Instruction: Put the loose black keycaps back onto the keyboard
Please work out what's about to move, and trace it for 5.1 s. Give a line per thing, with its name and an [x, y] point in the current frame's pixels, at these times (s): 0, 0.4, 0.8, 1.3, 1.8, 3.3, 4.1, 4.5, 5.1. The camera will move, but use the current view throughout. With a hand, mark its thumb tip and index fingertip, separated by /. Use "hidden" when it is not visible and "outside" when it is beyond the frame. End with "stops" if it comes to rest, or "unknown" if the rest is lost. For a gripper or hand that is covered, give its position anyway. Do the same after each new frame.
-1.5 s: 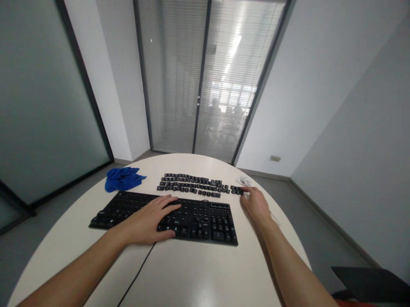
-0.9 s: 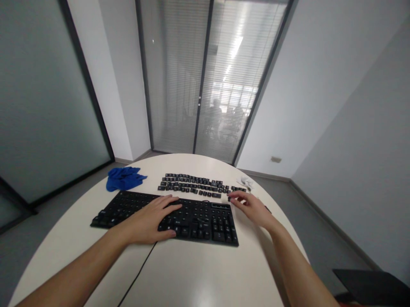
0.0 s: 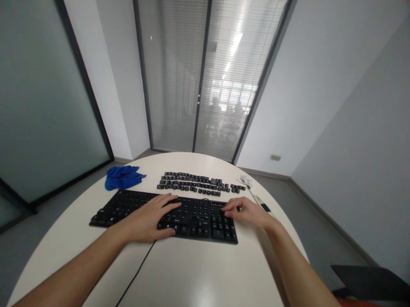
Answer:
black keycap: [238, 191] [238, 191] [238, 191] [238, 191] [238, 191] [228, 199] [220, 211] stops
right hand: [226, 214]/[222, 214] [225, 215]/[222, 214] [225, 215]/[223, 213] [225, 215]/[223, 216] [225, 215]/[222, 215] [228, 199]/[227, 198] [221, 214]/[218, 212] [219, 214]/[218, 215] [219, 215]/[219, 216]

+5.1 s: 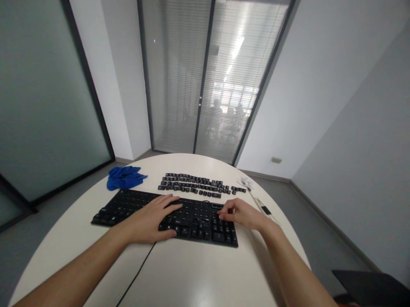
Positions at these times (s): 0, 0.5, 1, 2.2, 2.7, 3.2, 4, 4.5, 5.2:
black keycap: [234, 193] [234, 193] [235, 194] [214, 211] [214, 212] [214, 213] stops
right hand: [220, 217]/[220, 218] [227, 202]/[225, 204] [237, 197]/[235, 193] [217, 213]/[213, 211] [217, 216]/[212, 212] [218, 216]/[211, 212] [218, 220]/[214, 224] [218, 221]/[218, 227] [245, 197]/[245, 185]

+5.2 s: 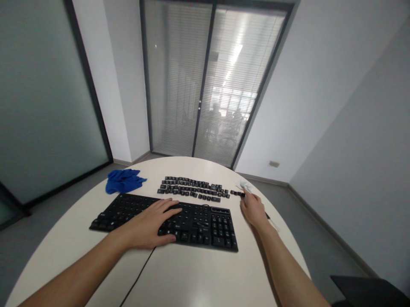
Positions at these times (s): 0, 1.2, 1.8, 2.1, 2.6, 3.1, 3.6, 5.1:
black keycap: [243, 195] [229, 211] [229, 212] [229, 213] [229, 213] [229, 211] [230, 213] [228, 216]
right hand: [244, 200]/[244, 189] [229, 212]/[226, 211] [230, 215]/[227, 216] [230, 214]/[226, 215] [230, 215]/[227, 214] [230, 211]/[227, 212] [230, 214]/[230, 215] [228, 217]/[224, 210]

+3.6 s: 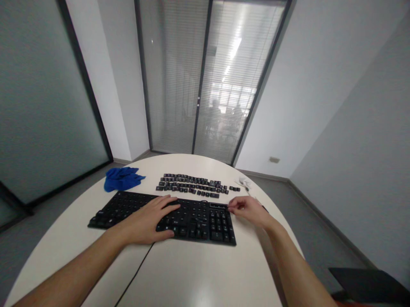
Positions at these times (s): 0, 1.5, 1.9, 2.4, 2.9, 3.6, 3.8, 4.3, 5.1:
black keycap: [238, 189] [238, 189] [238, 189] [237, 196] [233, 197] [224, 207] [225, 207] [223, 209] [222, 209]

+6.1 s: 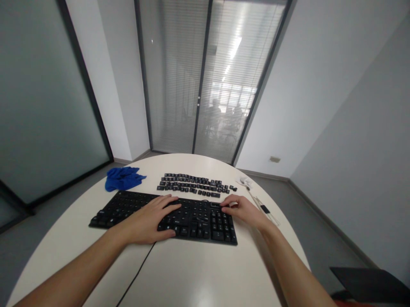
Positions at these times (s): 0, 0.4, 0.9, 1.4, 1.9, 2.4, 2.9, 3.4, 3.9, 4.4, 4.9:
black keycap: [235, 188] [235, 188] [235, 190] [235, 192] [223, 196] [219, 203] [218, 207] [219, 211] stops
right hand: [222, 208]/[220, 206] [223, 210]/[220, 205] [234, 194]/[234, 192] [235, 195]/[235, 190] [226, 198]/[223, 194] [220, 207]/[218, 206] [220, 210]/[219, 208] [217, 208]/[216, 202] [220, 203]/[219, 201] [233, 196]/[230, 186] [235, 195]/[233, 193]

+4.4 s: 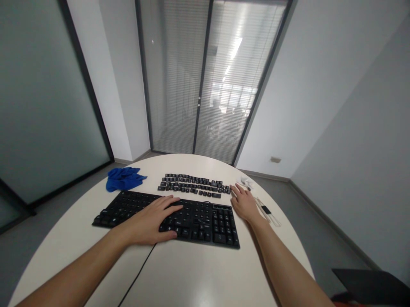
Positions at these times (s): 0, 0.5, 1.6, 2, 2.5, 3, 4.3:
black keycap: [232, 188] [236, 191] [237, 198] [226, 198] [215, 207] [215, 208] [215, 211]
right hand: [235, 197]/[231, 187] [237, 196]/[234, 193] [238, 199]/[237, 197] [228, 201]/[224, 198] [217, 207]/[212, 207] [218, 211]/[213, 207] [214, 208]/[213, 207]

